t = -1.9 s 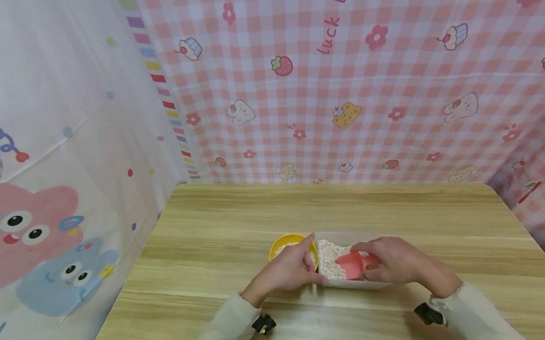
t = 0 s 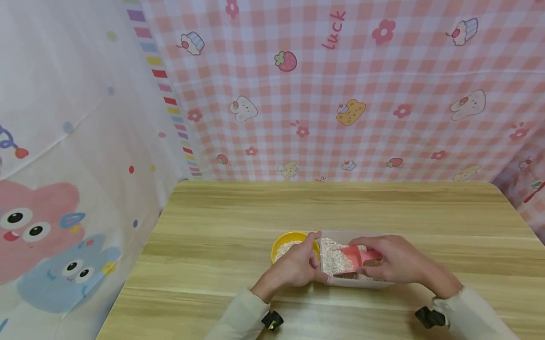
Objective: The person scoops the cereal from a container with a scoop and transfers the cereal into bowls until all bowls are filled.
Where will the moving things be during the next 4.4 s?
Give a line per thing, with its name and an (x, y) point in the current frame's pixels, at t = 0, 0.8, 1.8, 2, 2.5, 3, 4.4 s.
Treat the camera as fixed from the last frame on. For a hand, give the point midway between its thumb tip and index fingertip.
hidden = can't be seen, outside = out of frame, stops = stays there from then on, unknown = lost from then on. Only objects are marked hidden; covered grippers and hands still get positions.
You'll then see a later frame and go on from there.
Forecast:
pink plastic scoop: (351, 258) (352, 256) (353, 254) (352, 254) (353, 254) (353, 255) (356, 247)
left hand: (323, 250) (323, 250) (294, 237) (288, 237) (287, 240) (290, 244) (291, 249)
right hand: (349, 253) (350, 252) (350, 251) (350, 250) (350, 250) (351, 251) (356, 243)

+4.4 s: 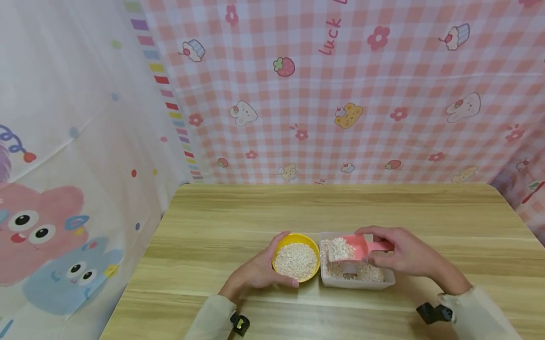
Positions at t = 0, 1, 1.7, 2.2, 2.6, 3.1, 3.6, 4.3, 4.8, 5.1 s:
pink plastic scoop: (355, 247) (337, 236) (320, 238) (312, 241) (307, 242) (306, 237) (307, 234) (311, 235) (316, 237) (325, 236)
right hand: (354, 244) (336, 232) (318, 234) (311, 235) (306, 238) (305, 234) (305, 232) (309, 233) (314, 234) (323, 233)

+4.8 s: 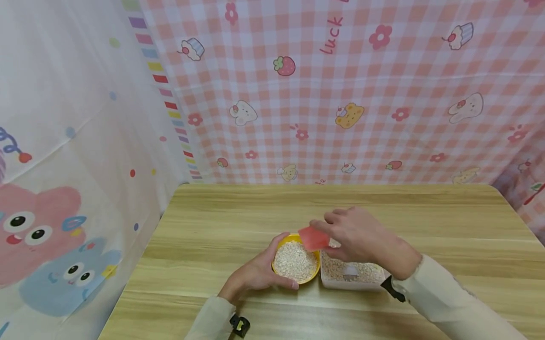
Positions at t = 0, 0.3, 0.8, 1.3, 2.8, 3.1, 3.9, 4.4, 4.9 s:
pink plastic scoop: (316, 238) (325, 238) (349, 239) (364, 250) (358, 253) (355, 253) (349, 263) (351, 264) (353, 262)
left hand: (292, 252) (291, 252) (292, 252) (292, 252) (323, 252) stops
right hand: (314, 236) (324, 235) (348, 236) (361, 244) (357, 247) (354, 246) (343, 257) (344, 259) (350, 257)

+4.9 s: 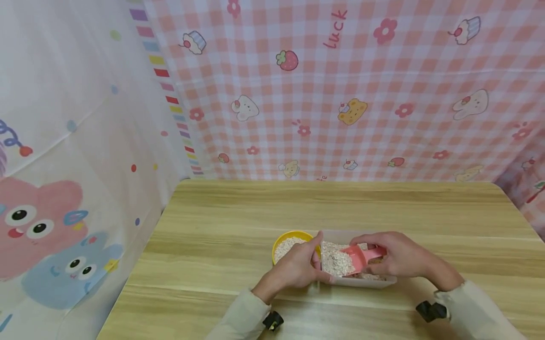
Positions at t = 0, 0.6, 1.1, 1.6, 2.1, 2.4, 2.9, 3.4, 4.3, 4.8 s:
pink plastic scoop: (354, 259) (353, 255) (352, 252) (352, 249) (352, 249) (352, 250) (353, 249) (354, 248) (345, 234) (336, 230)
left hand: (324, 249) (325, 249) (324, 249) (312, 238) (287, 232) (286, 239) (291, 247) stops
right hand: (351, 254) (353, 250) (352, 248) (353, 246) (353, 245) (353, 245) (353, 245) (354, 243) (346, 229) (335, 226)

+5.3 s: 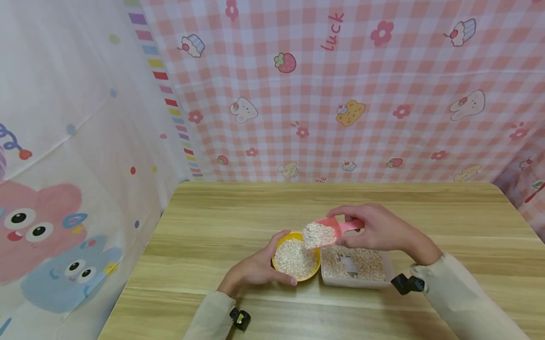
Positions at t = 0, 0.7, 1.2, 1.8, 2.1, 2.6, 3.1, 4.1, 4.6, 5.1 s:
pink plastic scoop: (329, 230) (324, 233) (324, 232) (321, 232) (321, 232) (321, 233) (326, 233) (346, 233) (357, 241) (364, 252)
right hand: (328, 228) (323, 228) (322, 228) (320, 228) (319, 230) (320, 231) (324, 231) (344, 229) (357, 236) (361, 247)

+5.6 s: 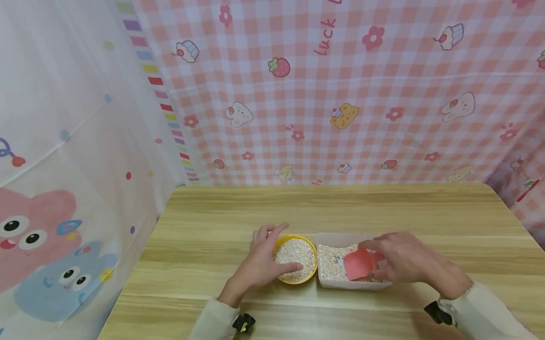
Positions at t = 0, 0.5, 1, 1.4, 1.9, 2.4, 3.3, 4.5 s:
pink plastic scoop: (360, 263) (355, 266) (346, 265) (342, 258) (339, 253) (340, 255) (347, 255) (345, 253)
left hand: (294, 242) (318, 249) (321, 249) (322, 250) (322, 249) (321, 249) (322, 249) (288, 237)
right hand: (357, 259) (350, 262) (342, 263) (342, 257) (335, 248) (339, 252) (346, 251) (345, 249)

